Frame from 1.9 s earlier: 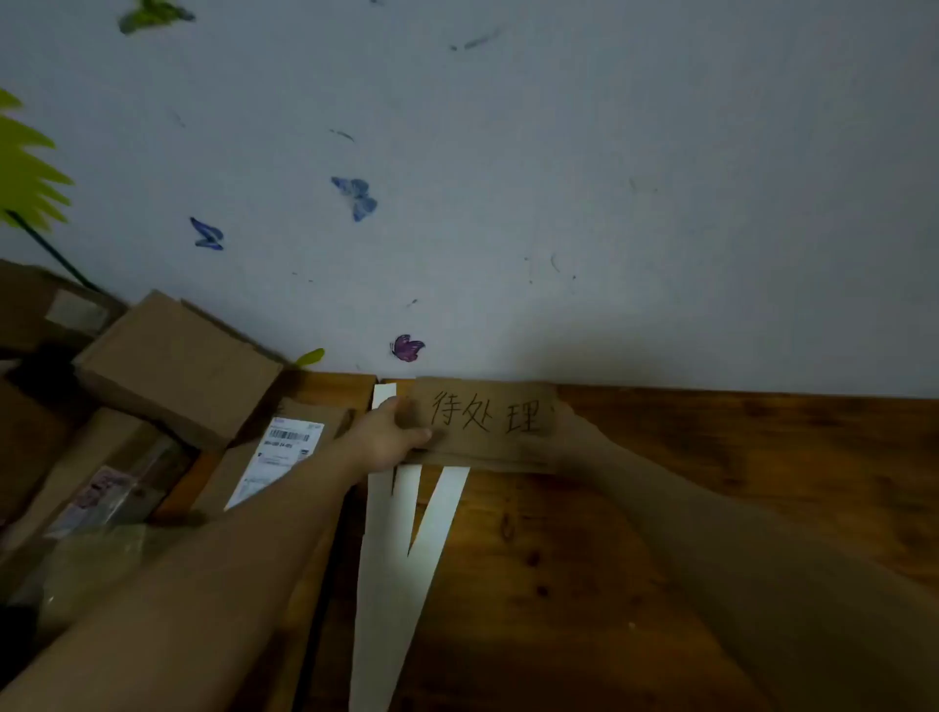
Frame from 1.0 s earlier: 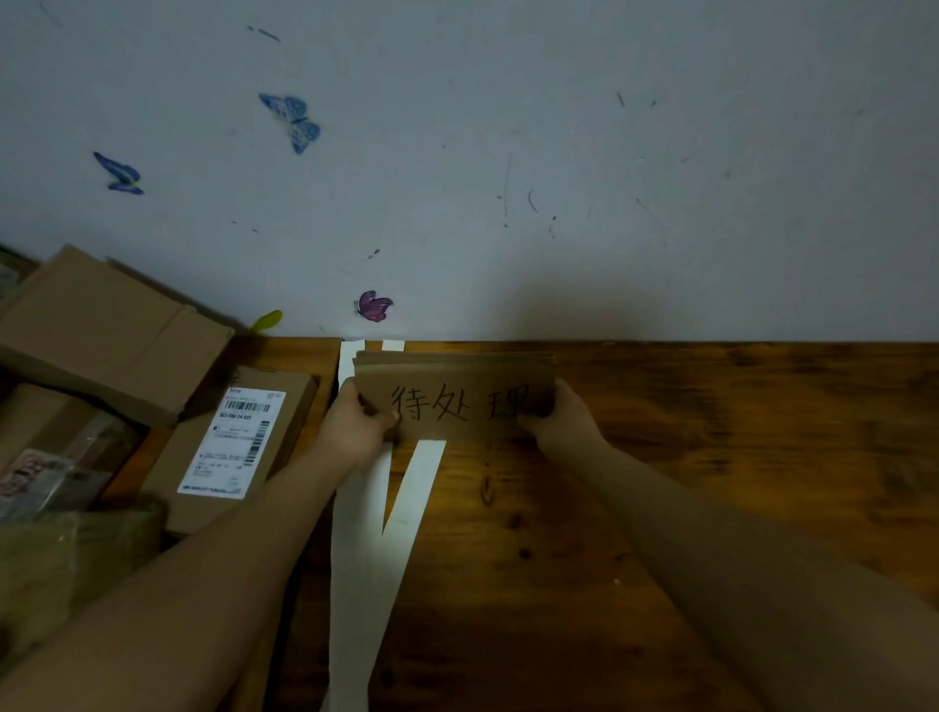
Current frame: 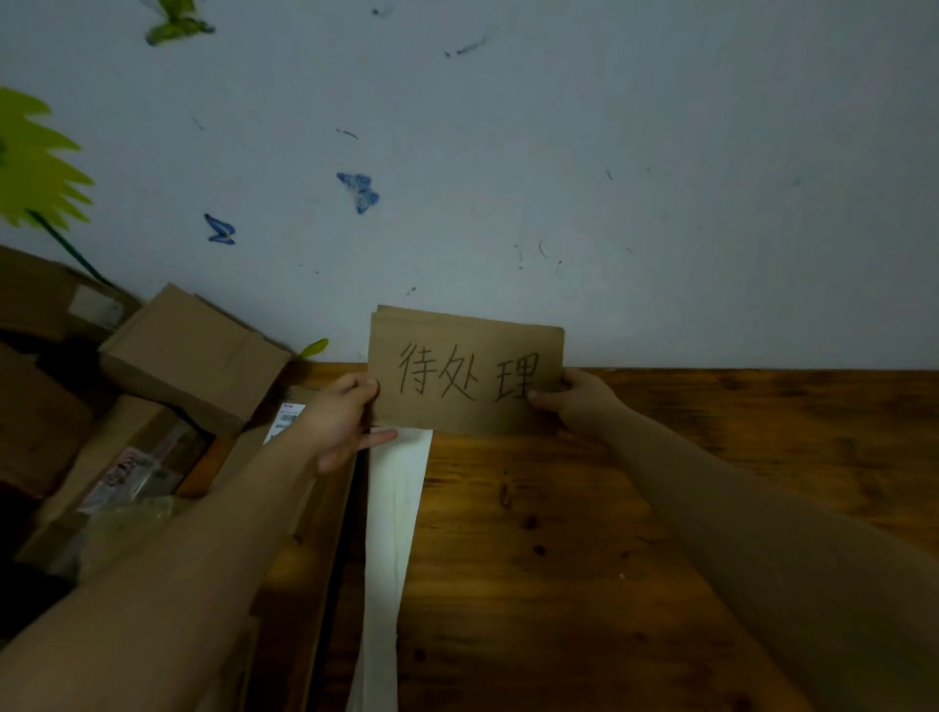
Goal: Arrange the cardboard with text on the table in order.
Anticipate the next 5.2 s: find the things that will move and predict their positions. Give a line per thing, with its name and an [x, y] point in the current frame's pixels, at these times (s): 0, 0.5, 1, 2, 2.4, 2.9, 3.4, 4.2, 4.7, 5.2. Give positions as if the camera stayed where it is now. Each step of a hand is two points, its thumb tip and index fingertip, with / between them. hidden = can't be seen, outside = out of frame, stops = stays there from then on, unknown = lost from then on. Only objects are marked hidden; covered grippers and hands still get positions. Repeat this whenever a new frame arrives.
cardboard sign reading 待处理: [465, 374] [475, 387] [473, 423] [481, 399] stops
cardboard sign reading 处理中: hidden [314, 320] [354, 328] [565, 356] [685, 397] [669, 398] [671, 406] stops
cardboard sign reading 已完成: hidden hidden hidden [445, 324] [514, 323] [565, 348] [658, 363] [870, 447] [854, 410] [851, 397]
cardboard sign reading 异常: hidden hidden hidden hidden hidden hidden hidden [747, 345] [768, 365] [855, 382]
left hand: [375, 382]/[388, 381] [230, 348]/[221, 337] [271, 354]/[271, 344] [394, 355]/[394, 344] [466, 358]/[460, 345] [524, 373]/[532, 361] [589, 376]/[601, 372] [734, 380]/[731, 367] [760, 390]/[758, 382] [858, 408]/[867, 400]
right hand: [528, 395]/[533, 374] [549, 387]/[537, 386] [498, 470]/[507, 444] [658, 386]/[652, 381] [761, 399]/[768, 399] [703, 446]/[690, 416] [747, 392]/[744, 388] outside [916, 474]/[893, 434] outside/[930, 392]

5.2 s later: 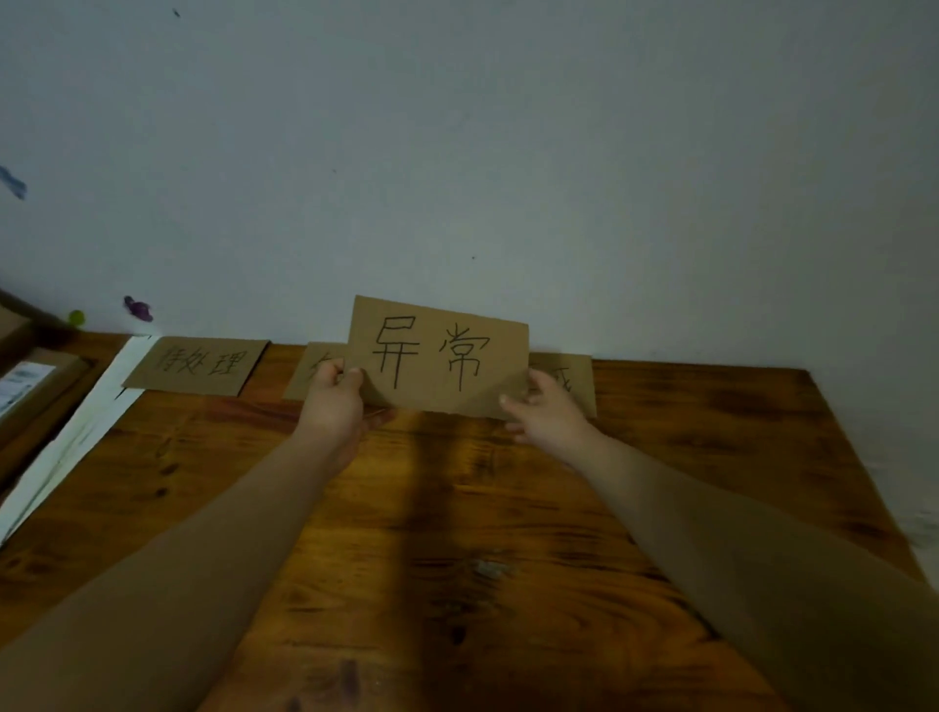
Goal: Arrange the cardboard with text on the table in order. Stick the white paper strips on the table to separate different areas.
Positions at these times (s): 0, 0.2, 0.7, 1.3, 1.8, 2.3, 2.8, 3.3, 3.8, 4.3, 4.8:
cardboard sign reading 异常: [439, 357] [508, 370] [726, 436] [750, 400] [748, 389] stops
left hand: [354, 370]/[364, 364] [418, 382]/[427, 378] [583, 390]/[574, 380] [605, 405]/[592, 394] [531, 419]/[501, 389] outside outside outside outside outside outside
right hand: [502, 396]/[522, 370] [596, 410]/[600, 382] [817, 470]/[826, 441] [783, 459]/[791, 427] [663, 422]/[671, 380] [192, 616]/[249, 507] outside outside/[27, 524] outside outside outside

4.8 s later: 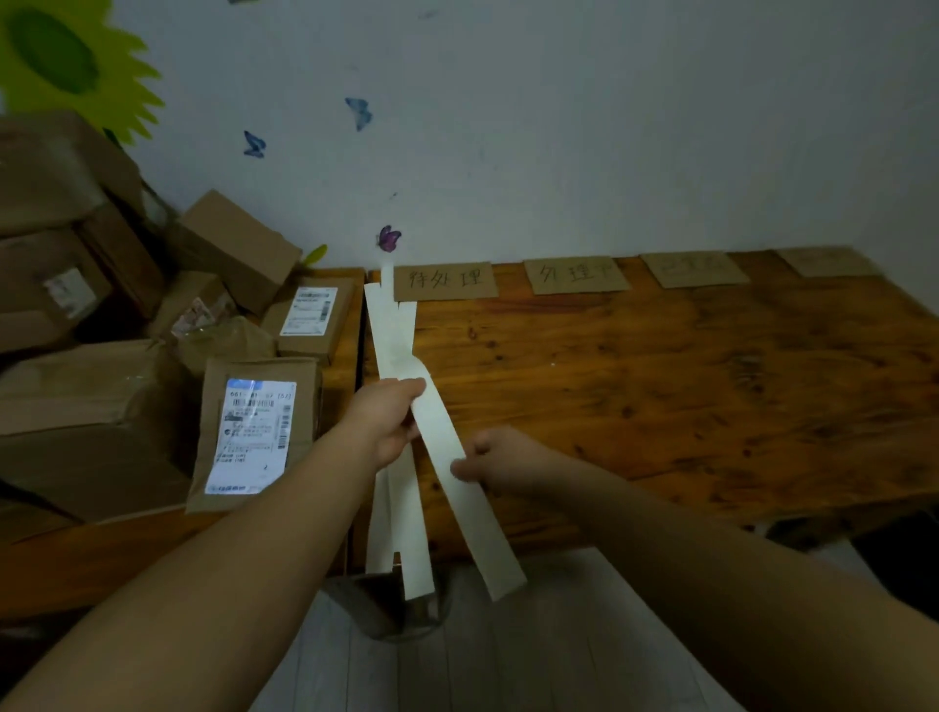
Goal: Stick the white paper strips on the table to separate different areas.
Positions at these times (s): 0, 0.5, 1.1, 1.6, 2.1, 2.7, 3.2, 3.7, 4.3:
white paper strip: [439, 433] [598, 392] [667, 356] [573, 351] [558, 374] [557, 387] stops
white paper strip: hidden hidden hidden hidden hidden hidden [392, 419] [403, 421] [442, 426]
left hand: [424, 384]/[422, 380] [552, 319]/[553, 315] [605, 262]/[591, 253] [549, 298]/[527, 271] [540, 360]/[529, 331] [451, 371]/[424, 341] [376, 514]/[385, 474] [396, 444]/[400, 452] [437, 402]/[437, 394]
right hand: [446, 464]/[457, 476] [578, 421]/[584, 433] [644, 391]/[663, 395] [576, 384]/[572, 365] [560, 410]/[552, 383] [496, 395]/[496, 376] [389, 526]/[429, 480] [423, 482]/[424, 482] [441, 456]/[448, 470]

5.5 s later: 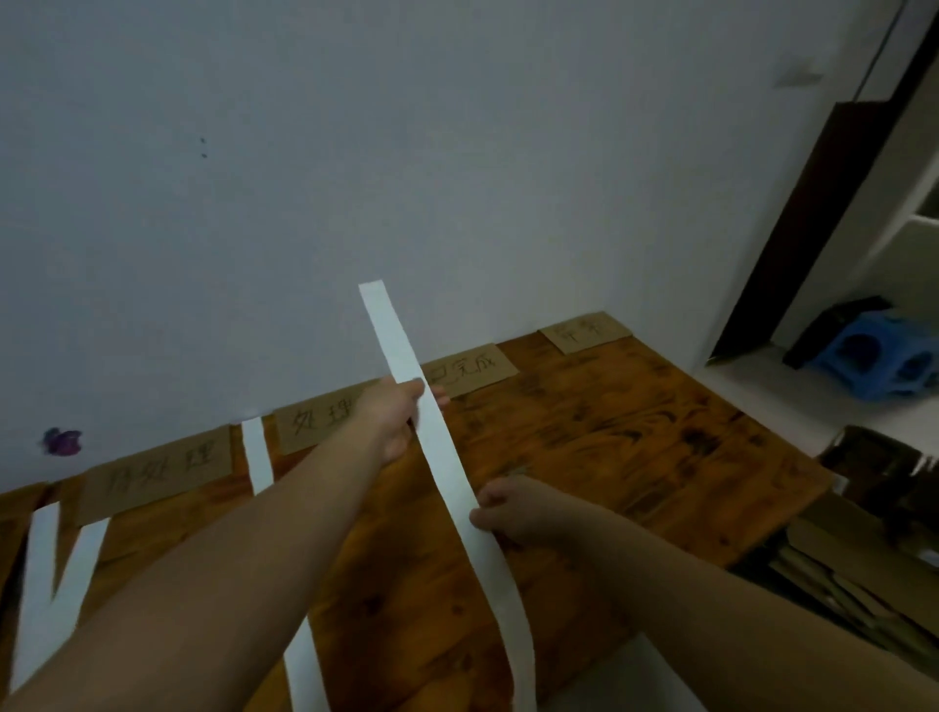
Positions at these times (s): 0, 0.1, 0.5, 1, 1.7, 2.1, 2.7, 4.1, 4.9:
white paper strip: [453, 484] [464, 476] [486, 499] [477, 507] [483, 513] stops
white paper strip: [65, 609] [65, 609] [65, 609] [65, 609] [65, 609] [65, 609] [65, 609] outside outside
left hand: [423, 387]/[419, 382] [438, 389]/[431, 377] [459, 446]/[427, 414] [456, 480]/[434, 445] [358, 495]/[322, 468] [151, 646]/[106, 605] outside outside outside
right hand: [467, 515]/[477, 526] [471, 497]/[475, 504] [479, 497]/[486, 502] [487, 526]/[466, 503] [419, 492]/[406, 465] [246, 607]/[249, 559] outside outside outside

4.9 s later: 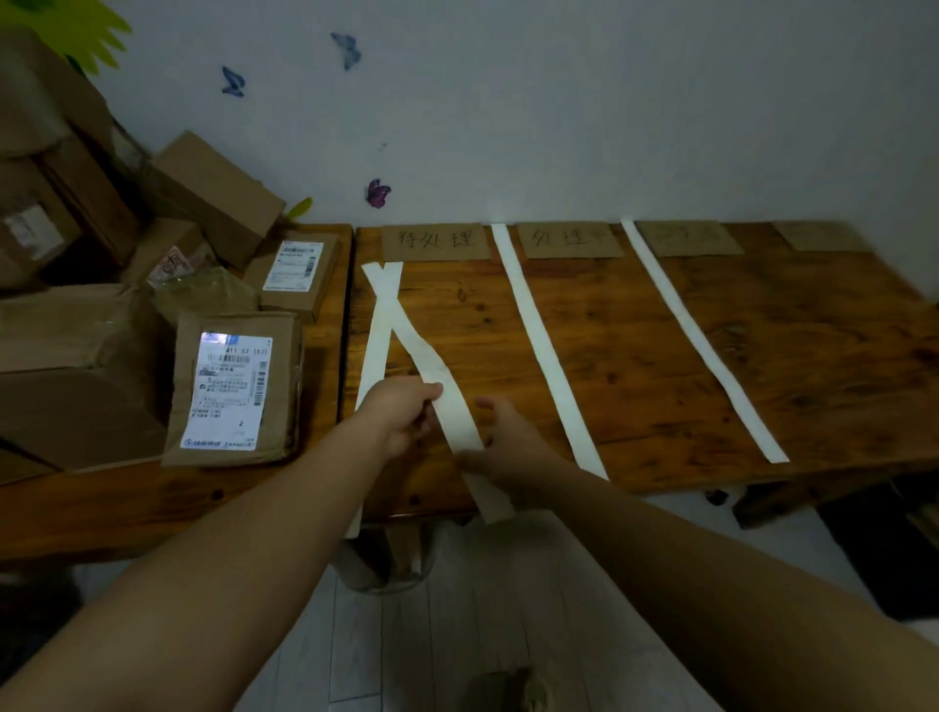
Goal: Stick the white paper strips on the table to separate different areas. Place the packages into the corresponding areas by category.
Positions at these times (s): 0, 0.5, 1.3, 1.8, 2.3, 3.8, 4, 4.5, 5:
white paper strip: [446, 396] [638, 354] [838, 293] [865, 286] [842, 345] hidden hidden hidden hidden
small brown package with blue-and-white shipping label: [232, 389] [232, 389] [232, 389] [232, 389] [232, 389] [232, 389] [232, 389] [243, 381] [244, 367]
left hand: [440, 387]/[440, 387] [646, 279]/[644, 272] [861, 181]/[854, 178] [886, 208]/[857, 192] [847, 325]/[823, 300] [512, 379]/[434, 327] [365, 418]/[270, 377] [213, 409]/[174, 414] [218, 401]/[203, 379]
right hand: [448, 448]/[469, 397] [658, 360]/[664, 371] [851, 301]/[840, 306] [886, 291]/[876, 284] [869, 355]/[848, 337] [611, 326]/[581, 293] [487, 340]/[458, 306] [306, 379]/[303, 357] [265, 385]/[286, 333]

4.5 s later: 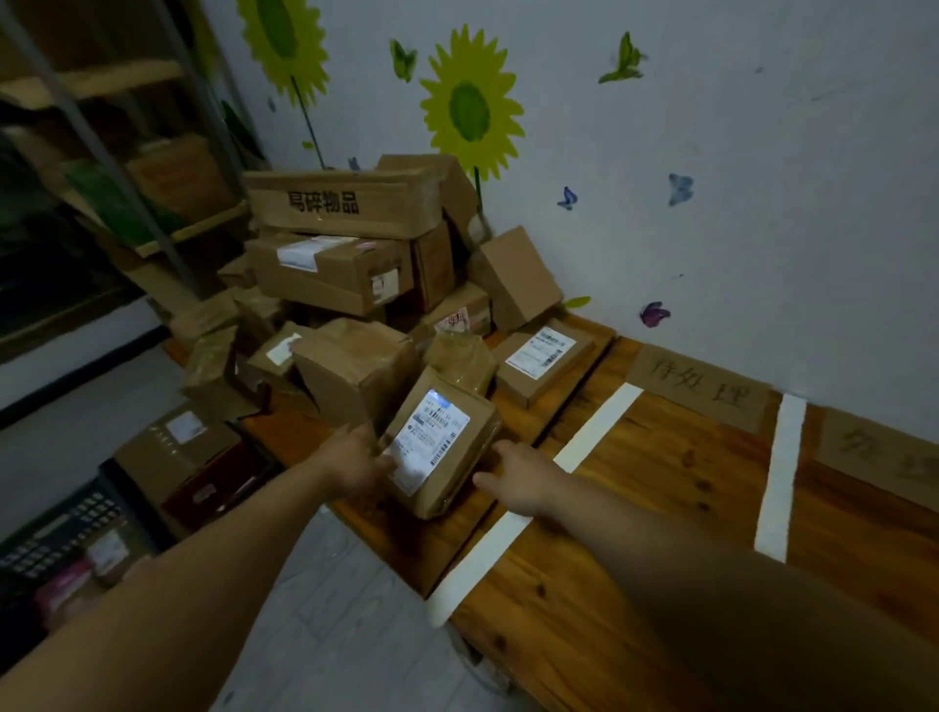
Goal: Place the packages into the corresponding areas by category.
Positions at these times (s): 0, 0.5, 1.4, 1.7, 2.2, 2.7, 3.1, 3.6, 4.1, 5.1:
small brown package with blue-and-white shipping label: [433, 440] [437, 429] hidden hidden outside outside outside outside outside hidden
left hand: [398, 454]/[381, 439] [410, 446]/[415, 420] outside unknown
right hand: [470, 471]/[486, 445] [442, 455]/[484, 418] unknown

